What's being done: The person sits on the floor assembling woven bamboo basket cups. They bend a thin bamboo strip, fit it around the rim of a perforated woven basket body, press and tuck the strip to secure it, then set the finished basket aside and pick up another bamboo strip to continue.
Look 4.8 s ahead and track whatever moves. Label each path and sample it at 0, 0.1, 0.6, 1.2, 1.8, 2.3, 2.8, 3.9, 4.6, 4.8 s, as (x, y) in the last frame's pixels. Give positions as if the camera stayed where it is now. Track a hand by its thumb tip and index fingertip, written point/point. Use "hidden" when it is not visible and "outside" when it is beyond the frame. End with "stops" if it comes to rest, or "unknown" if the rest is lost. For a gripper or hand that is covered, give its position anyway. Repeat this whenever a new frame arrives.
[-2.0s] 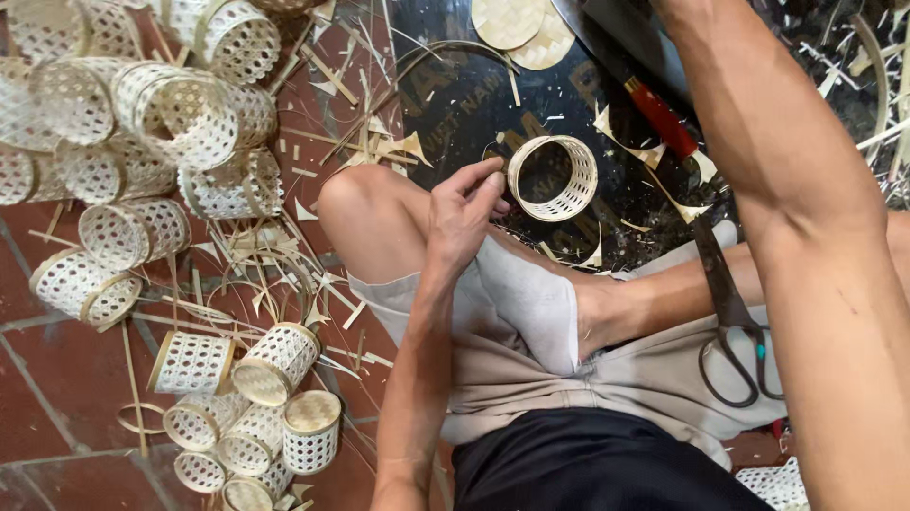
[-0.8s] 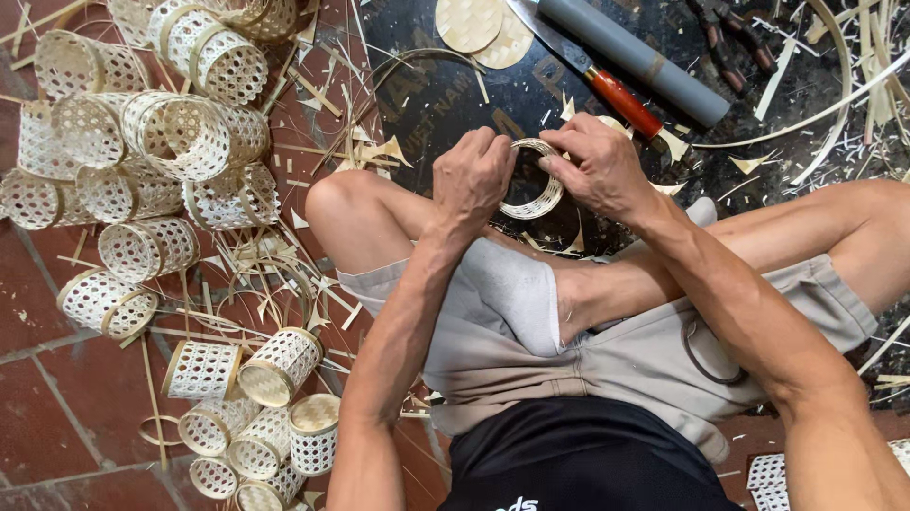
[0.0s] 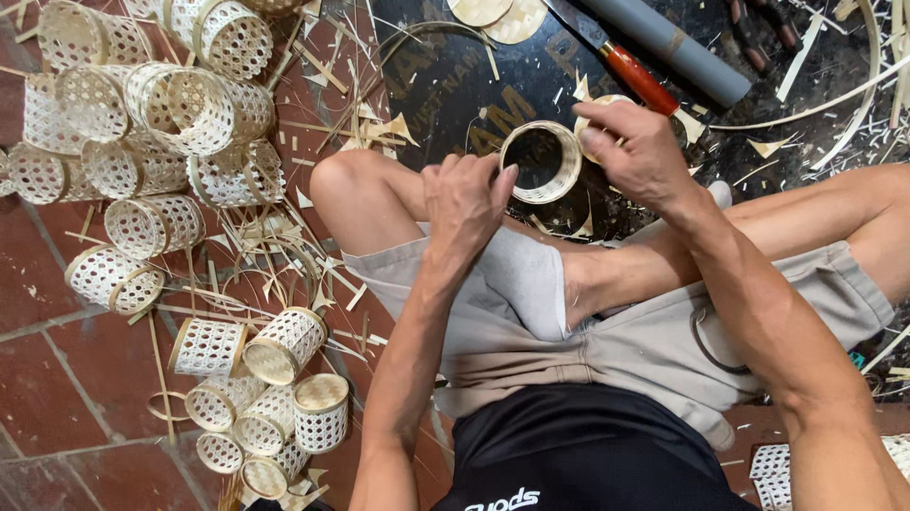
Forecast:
perforated woven bamboo basket cup: (542, 162) (539, 177) (538, 178) (539, 182) (546, 179) (544, 183) (546, 170) (551, 172) (554, 190) (554, 192)
round woven bamboo base disc: (603, 125) (603, 125) (603, 125) (603, 125) (603, 125) (603, 125) (603, 125) (604, 149) (559, 188) (555, 191)
left hand: (509, 166)/(497, 159) (513, 160)/(506, 156) (516, 156)/(508, 150) (520, 151)/(504, 165) (498, 162)/(494, 149) (512, 176)/(510, 146) (507, 153)/(502, 136) (522, 161)/(515, 146) (531, 187)/(523, 179) (533, 189)/(530, 174)
right hand: (587, 136)/(582, 122) (573, 153)/(578, 140) (545, 137)/(564, 149) (548, 142)/(570, 156) (591, 128)/(592, 126) (575, 168)/(572, 148) (580, 116)/(577, 120) (648, 125)/(644, 120) (575, 180)/(590, 169) (569, 184)/(588, 179)

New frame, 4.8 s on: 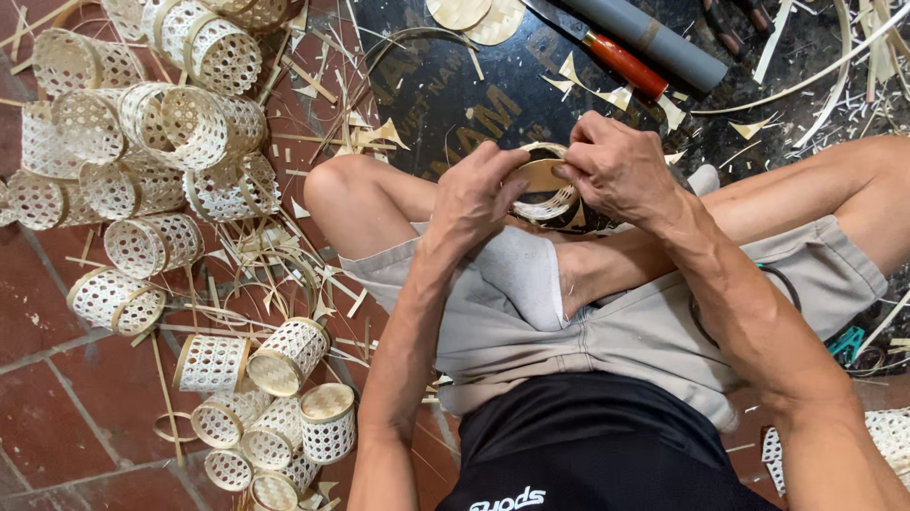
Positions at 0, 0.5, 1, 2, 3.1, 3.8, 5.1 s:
perforated woven bamboo basket cup: (542, 183) (541, 194) (546, 192) (538, 157) (542, 189) (549, 166) (565, 159)
round woven bamboo base disc: (539, 176) (539, 186) (546, 193) (558, 169) hidden hidden hidden
left hand: (521, 182)/(517, 167) (525, 184)/(522, 155) (530, 176)/(524, 160) (513, 113)/(523, 123) (528, 147)/(529, 156) (513, 133)/(518, 130) (515, 131)/(530, 125)
right hand: (556, 175)/(574, 168) (550, 189)/(558, 178) (548, 173)/(551, 166) (531, 192)/(555, 148) (523, 231)/(525, 187) (533, 210)/(526, 165) (563, 212)/(548, 182)

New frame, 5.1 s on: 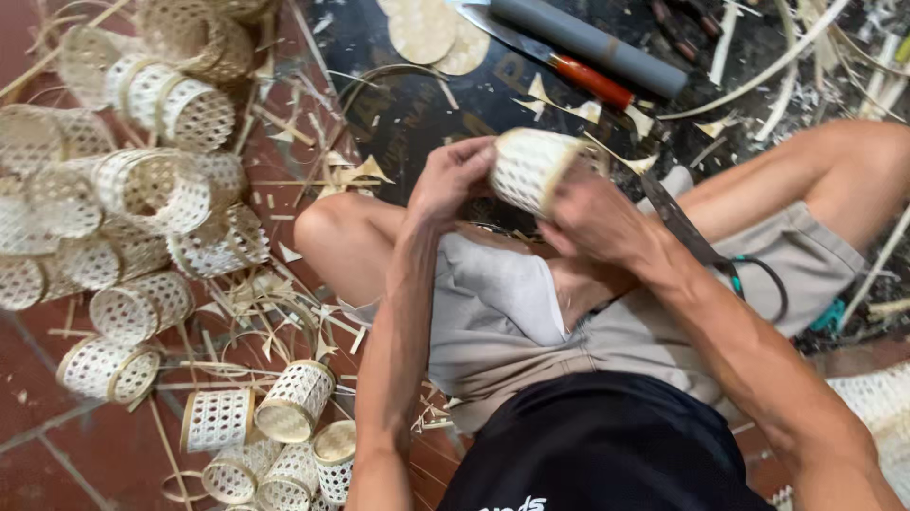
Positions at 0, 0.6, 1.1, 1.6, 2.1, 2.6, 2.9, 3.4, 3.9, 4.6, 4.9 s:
perforated woven bamboo basket cup: (543, 173) (536, 285) (490, 254) (488, 251) (501, 224) (544, 253) (553, 154) (534, 179) (530, 185) (531, 186) (541, 169)
round woven bamboo base disc: hidden (524, 303) (492, 260) (490, 256) (510, 224) (557, 291) (546, 172) hidden hidden hidden hidden
left hand: (493, 151)/(506, 144) (498, 325)/(470, 264) (488, 289)/(439, 243) (491, 277)/(439, 236) (484, 282)/(459, 243) (496, 316)/(486, 282) (470, 198)/(463, 178) (506, 169)/(503, 161) stops
right hand: (548, 225)/(530, 198) (569, 244)/(539, 217) (513, 272)/(501, 210) (498, 264)/(496, 202) (549, 199)/(521, 196) (610, 239)/(569, 181) (544, 215)/(545, 202) (525, 206)/(529, 199) (535, 208)/(544, 206) (550, 210)/(560, 205) (534, 200)/(532, 186)

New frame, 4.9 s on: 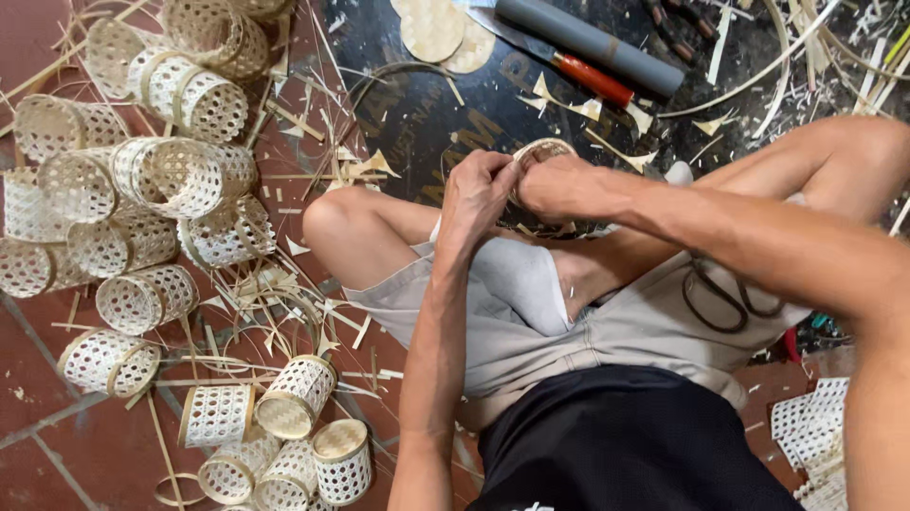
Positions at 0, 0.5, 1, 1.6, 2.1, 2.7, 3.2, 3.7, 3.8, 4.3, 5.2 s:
perforated woven bamboo basket cup: (543, 169) (534, 157) (542, 160) (531, 155) (531, 141) (534, 140) (532, 136) (532, 143) (539, 152) stops
left hand: (515, 165)/(511, 161) (505, 162)/(503, 150) (511, 156)/(510, 140) (504, 142)/(498, 124) (499, 158)/(494, 136) (505, 161)/(503, 127) (504, 160)/(497, 122) (506, 159)/(499, 124) (509, 167)/(501, 141) (500, 179)/(502, 186) (513, 180)/(506, 163)
right hand: (536, 200)/(533, 187) (534, 192)/(533, 187) (529, 190)/(534, 184) (522, 189)/(526, 189) (517, 181)/(525, 177) (518, 168)/(523, 167) (521, 169)/(520, 168) (529, 147)/(517, 145) (557, 120)/(547, 107) (557, 146)/(555, 131) (541, 193)/(539, 181)

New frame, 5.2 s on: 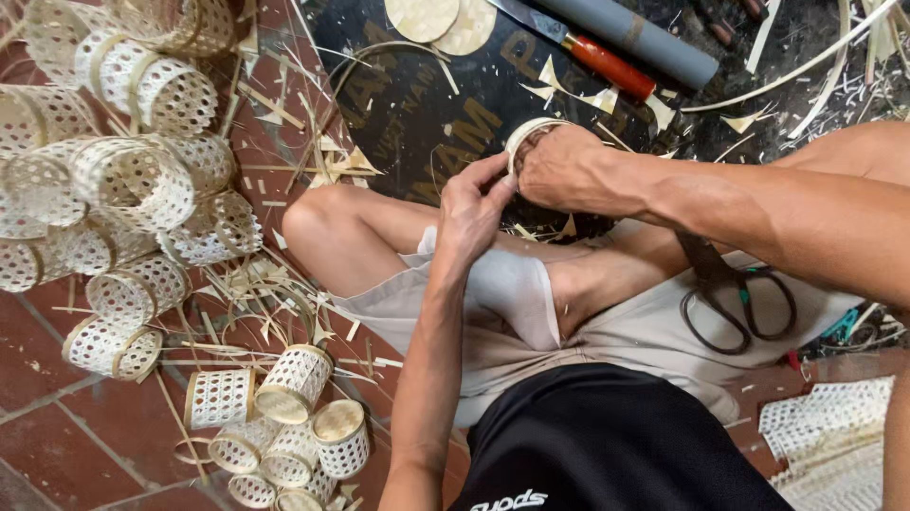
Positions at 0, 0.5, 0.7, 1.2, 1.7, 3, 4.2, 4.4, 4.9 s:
perforated woven bamboo basket cup: (539, 152) (562, 173) (584, 175) stops
round woven bamboo base disc: (553, 183) (557, 184) (586, 187) stops
thin flat bamboo strip: hidden hidden hidden hidden outside outside (864, 60) outside outside
left hand: (513, 176)/(506, 154) (503, 167)/(489, 142) (499, 174)/(489, 148) (476, 160)/(474, 146) (471, 154)/(469, 140) stops
right hand: (544, 185)/(543, 169) (724, 81)/(720, 58) (861, 73)/(866, 62) (894, 15)/outside outside outside outside outside (891, 34)/(879, 35)

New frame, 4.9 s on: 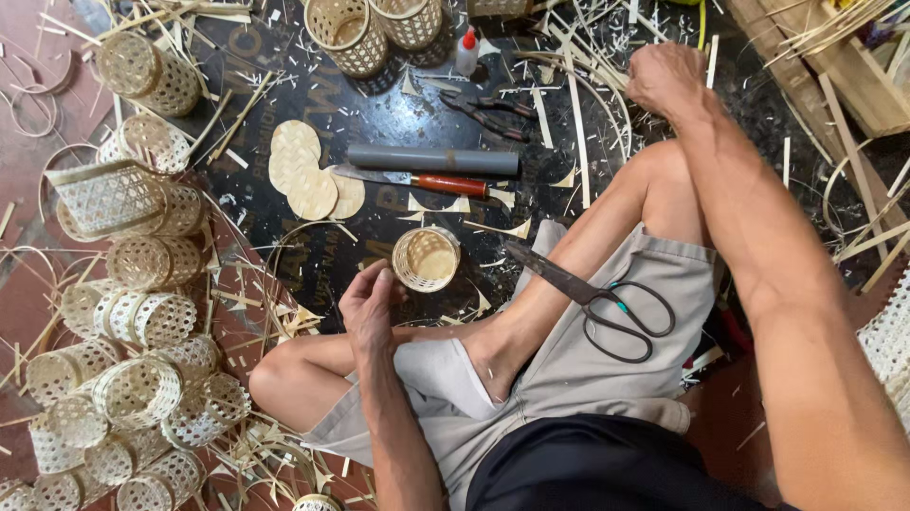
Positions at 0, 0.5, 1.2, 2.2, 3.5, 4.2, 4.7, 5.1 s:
thin flat bamboo strip: (625, 34) (610, 44) (655, 37) hidden (739, 58) outside (819, 48) (812, 46)
left hand: (383, 272)/(385, 262) (383, 273)/(384, 263) (385, 271)/(387, 262) (382, 269)/(385, 259) (368, 261)/(363, 253) (368, 264)/(366, 254) (361, 265)/(362, 256) (332, 268)/(336, 261)
right hand: (635, 83)/(632, 85) (641, 69)/(632, 67) (655, 39)/(652, 29) unknown

